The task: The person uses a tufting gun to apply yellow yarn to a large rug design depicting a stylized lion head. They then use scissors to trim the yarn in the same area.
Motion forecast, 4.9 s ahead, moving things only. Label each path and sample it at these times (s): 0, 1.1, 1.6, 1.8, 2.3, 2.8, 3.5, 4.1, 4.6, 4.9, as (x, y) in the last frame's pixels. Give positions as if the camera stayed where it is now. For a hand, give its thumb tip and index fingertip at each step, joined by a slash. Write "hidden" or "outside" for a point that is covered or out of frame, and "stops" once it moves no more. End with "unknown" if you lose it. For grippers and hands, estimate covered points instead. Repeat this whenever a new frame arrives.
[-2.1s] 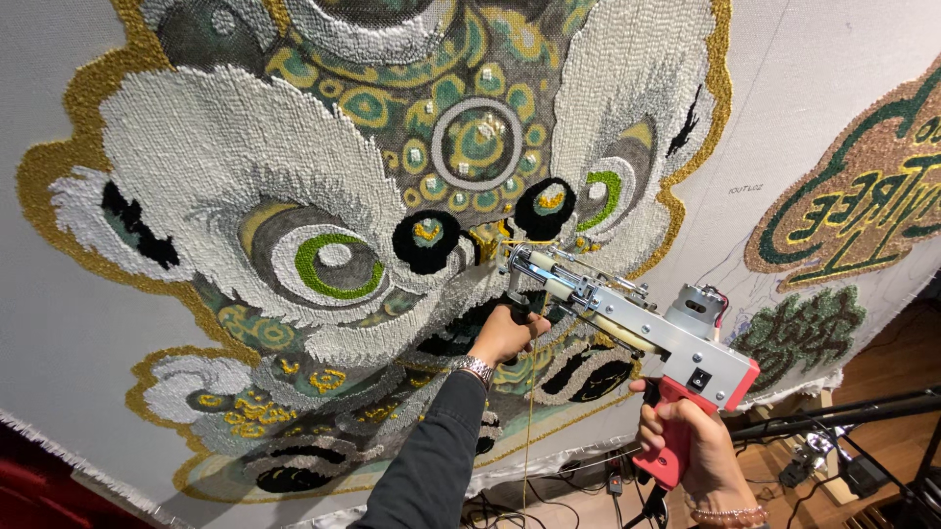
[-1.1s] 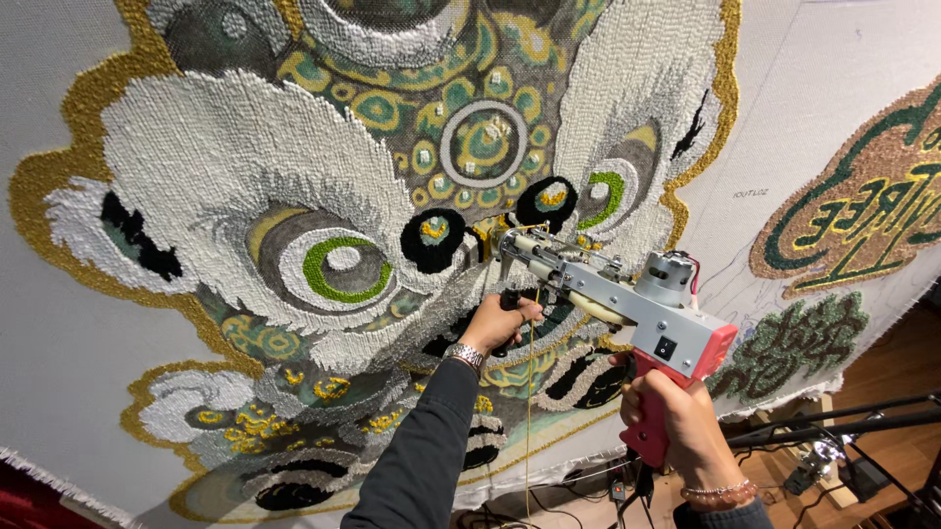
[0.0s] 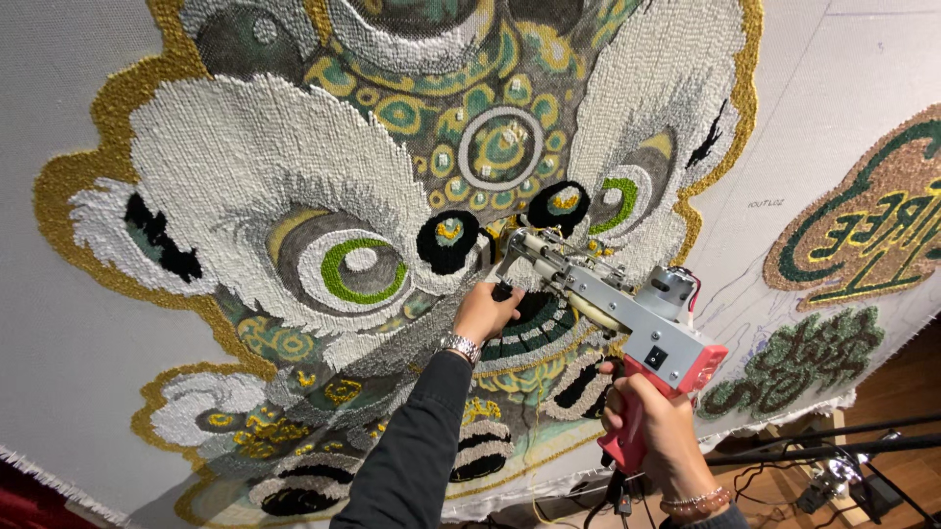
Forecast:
silver and red tufting gun: (635, 320) (660, 322) (698, 325) (707, 333) (689, 331) (679, 321) (647, 312) (624, 310) (616, 308) (617, 304)
left hand: (522, 292)/(516, 306) (558, 297)/(551, 281) (588, 319)/(583, 317) (587, 321)/(584, 322) (577, 327)/(574, 332) (568, 323)/(565, 327) (547, 305)/(551, 307) (529, 287)/(528, 303) (533, 288)/(533, 300) (540, 280)/(539, 300)
right hand: (625, 380)/(608, 373) (665, 385)/(633, 370) (721, 397)/(683, 385) (730, 405)/(688, 390) (712, 405)/(674, 390) (696, 392)/(660, 378) (652, 377)/(653, 378) (619, 365)/(619, 362) (640, 374)/(642, 338) (670, 359)/(663, 324)

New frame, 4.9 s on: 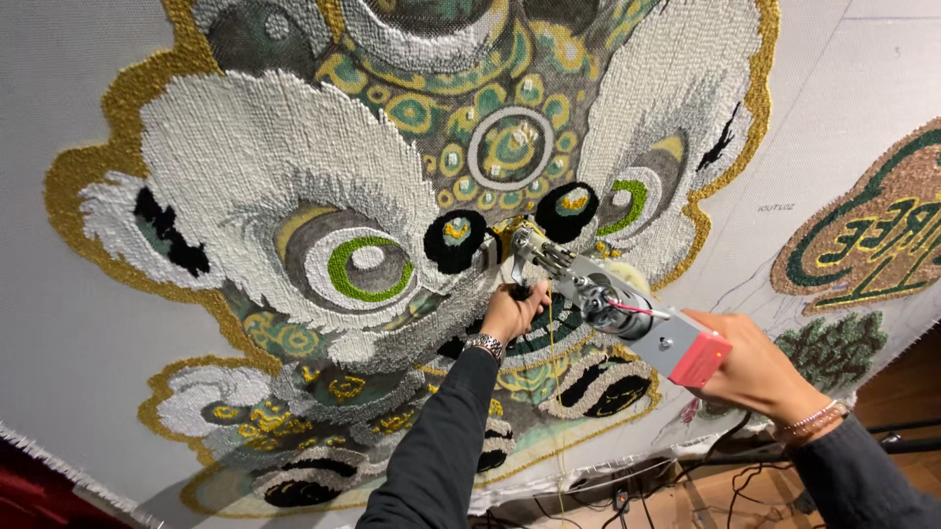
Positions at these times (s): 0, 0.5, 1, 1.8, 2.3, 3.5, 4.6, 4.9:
silver and red tufting gun: (623, 313) (616, 311) (619, 309) (617, 304) (618, 306) (627, 318) (714, 336) (701, 340)
left hand: (546, 289)/(544, 308) (539, 285)/(534, 307) (533, 284)/(530, 302) (530, 283)/(525, 302) (527, 280)/(524, 301) (527, 283)/(521, 303) (585, 326)/(588, 328) (578, 332)/(584, 337)
right hand: (677, 368)/(670, 333) (668, 362)/(666, 335) (661, 360)/(677, 348) (657, 356)/(675, 348) (642, 367)/(644, 339) (631, 380)/(620, 369) (739, 415)/(699, 393) (727, 415)/(692, 397)

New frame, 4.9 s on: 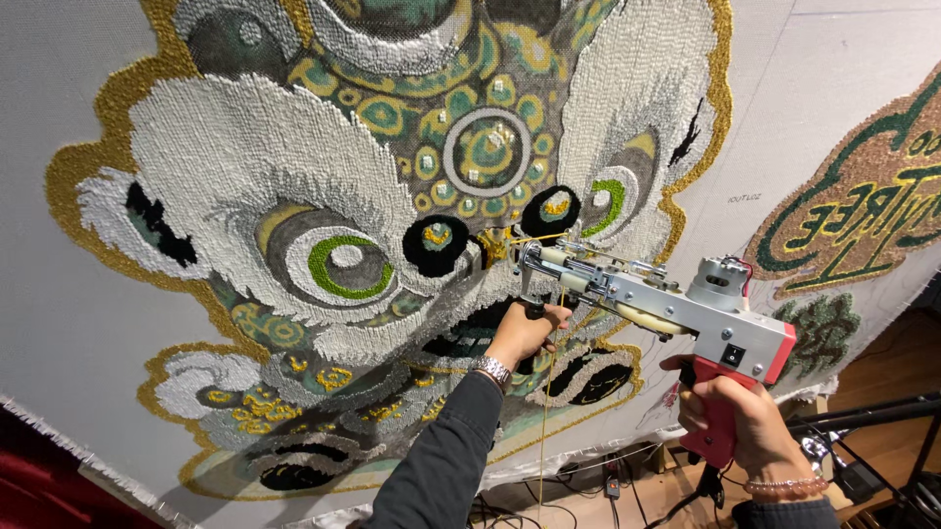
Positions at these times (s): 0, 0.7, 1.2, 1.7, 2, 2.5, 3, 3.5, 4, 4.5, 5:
silver and red tufting gun: (682, 313) (669, 305) (637, 289) (620, 298) (637, 314) (688, 333) (672, 328) (665, 323) (663, 321) (624, 295) (616, 287)
left hand: (562, 309)/(569, 313) (550, 308)/(556, 313) (534, 295)/(537, 302) (528, 288)/(520, 297) (539, 302)/(534, 310) (568, 326)/(560, 333) (549, 323)/(552, 327) (549, 323)/(546, 329) (550, 320)/(547, 328) (532, 292)/(527, 301) (530, 275)/(519, 294)
right hand: (705, 385)/(672, 369) (688, 371)/(654, 355) (646, 349)/(626, 338) (621, 359)/(608, 347) (638, 373)/(625, 365) (709, 408)/(669, 389) (687, 408)/(651, 387) (676, 401)/(640, 380) (677, 396)/(641, 377) (635, 357)/(633, 351) (665, 327)/(668, 294)

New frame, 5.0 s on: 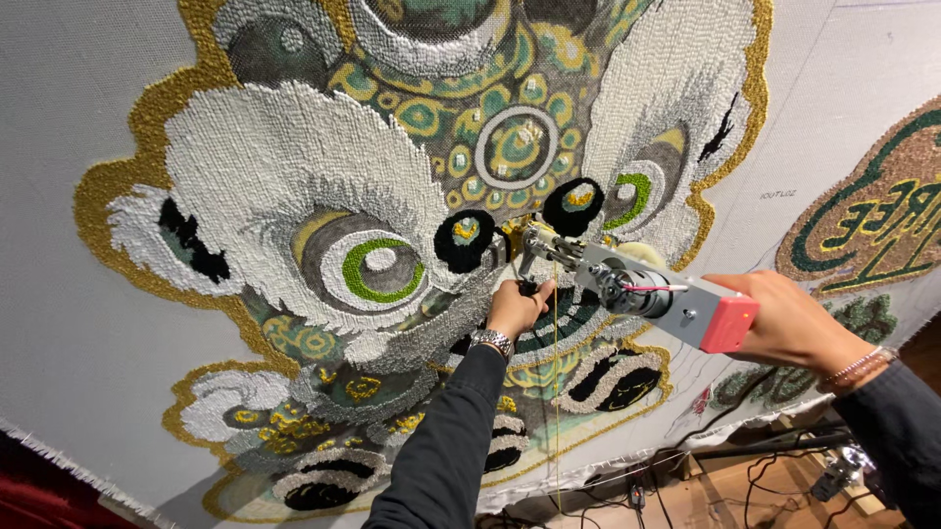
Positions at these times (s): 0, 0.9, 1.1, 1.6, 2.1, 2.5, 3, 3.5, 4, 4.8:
silver and red tufting gun: (644, 294) (641, 290) (637, 289) (636, 291) (658, 304) (721, 316) (730, 333) (725, 349) (706, 353) (686, 353)
left hand: (555, 283)/(543, 302) (553, 280)/(538, 294) (549, 281)/(530, 292) (544, 279)/(528, 288) (556, 285)/(545, 292) (595, 306)/(600, 310) (599, 309)/(592, 298) (508, 259)/(502, 235) (508, 275)/(494, 240) (574, 324)/(576, 322)
right hand: (698, 333)/(700, 300) (696, 334)/(691, 300) (691, 330)/(692, 306) (689, 339)/(708, 333) (680, 361)/(686, 340) (753, 392)/(717, 357) (749, 408)/(709, 375) (737, 431)/(703, 398) (715, 435)/(696, 415) (703, 434)/(690, 425)

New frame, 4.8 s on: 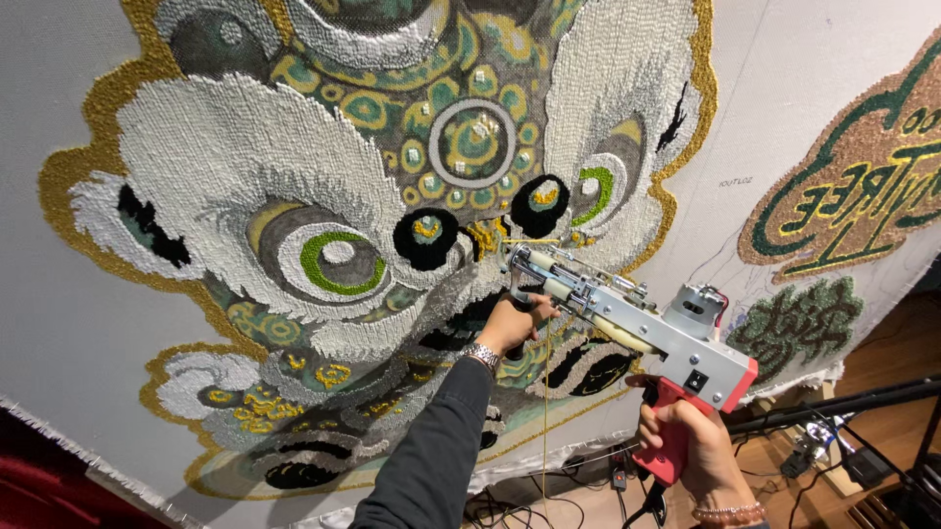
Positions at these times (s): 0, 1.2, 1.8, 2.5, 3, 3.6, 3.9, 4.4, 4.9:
silver and red tufting gun: (654, 332) (646, 321) (661, 321) (654, 314) (648, 307) (610, 291) (591, 293) (595, 306) (597, 304)
left hand: (549, 306)/(551, 304) (547, 303)/(546, 309) (547, 308)/(548, 314) (545, 308)/(539, 314) (541, 306)/(535, 311) (527, 279)/(523, 282) (522, 275)/(519, 280) (495, 276)/(484, 295) (490, 268)/(480, 274)
right hand: (665, 408)/(654, 400) (654, 392)/(627, 372) (673, 397)/(647, 379) (665, 388)/(633, 368) (660, 379)/(627, 361) (601, 351)/(587, 338) (582, 353)/(587, 351) (582, 365)/(570, 357) (580, 366)/(570, 358)

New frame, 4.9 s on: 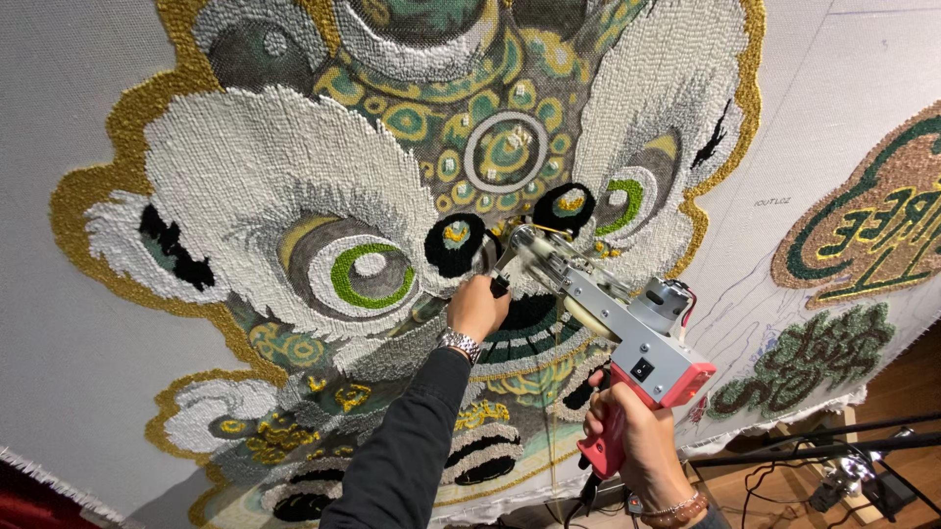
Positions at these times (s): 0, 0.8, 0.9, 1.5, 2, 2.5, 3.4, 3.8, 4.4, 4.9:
silver and red tufting gun: (620, 326) (613, 314) (613, 315) (609, 305) (629, 297) (634, 292) (741, 286) (718, 308) (697, 304) (685, 303)
left hand: (508, 288)/(496, 294) (518, 283)/(509, 302) (520, 285)/(512, 301) (518, 279)/(520, 285) (531, 275)/(528, 283) (535, 274)/(530, 279) (604, 299)/(598, 328) (579, 319)/(589, 316) (566, 331)/(563, 342) (555, 312)/(564, 313)
right hand: (607, 392)/(595, 383) (618, 387)/(617, 372) (624, 384)/(630, 351) (660, 366)/(656, 337) (697, 344)/(675, 285) (710, 293)/(677, 254) (785, 352)/(774, 319) (751, 377)/(714, 344) (731, 365)/(695, 344) (712, 364)/(681, 345)

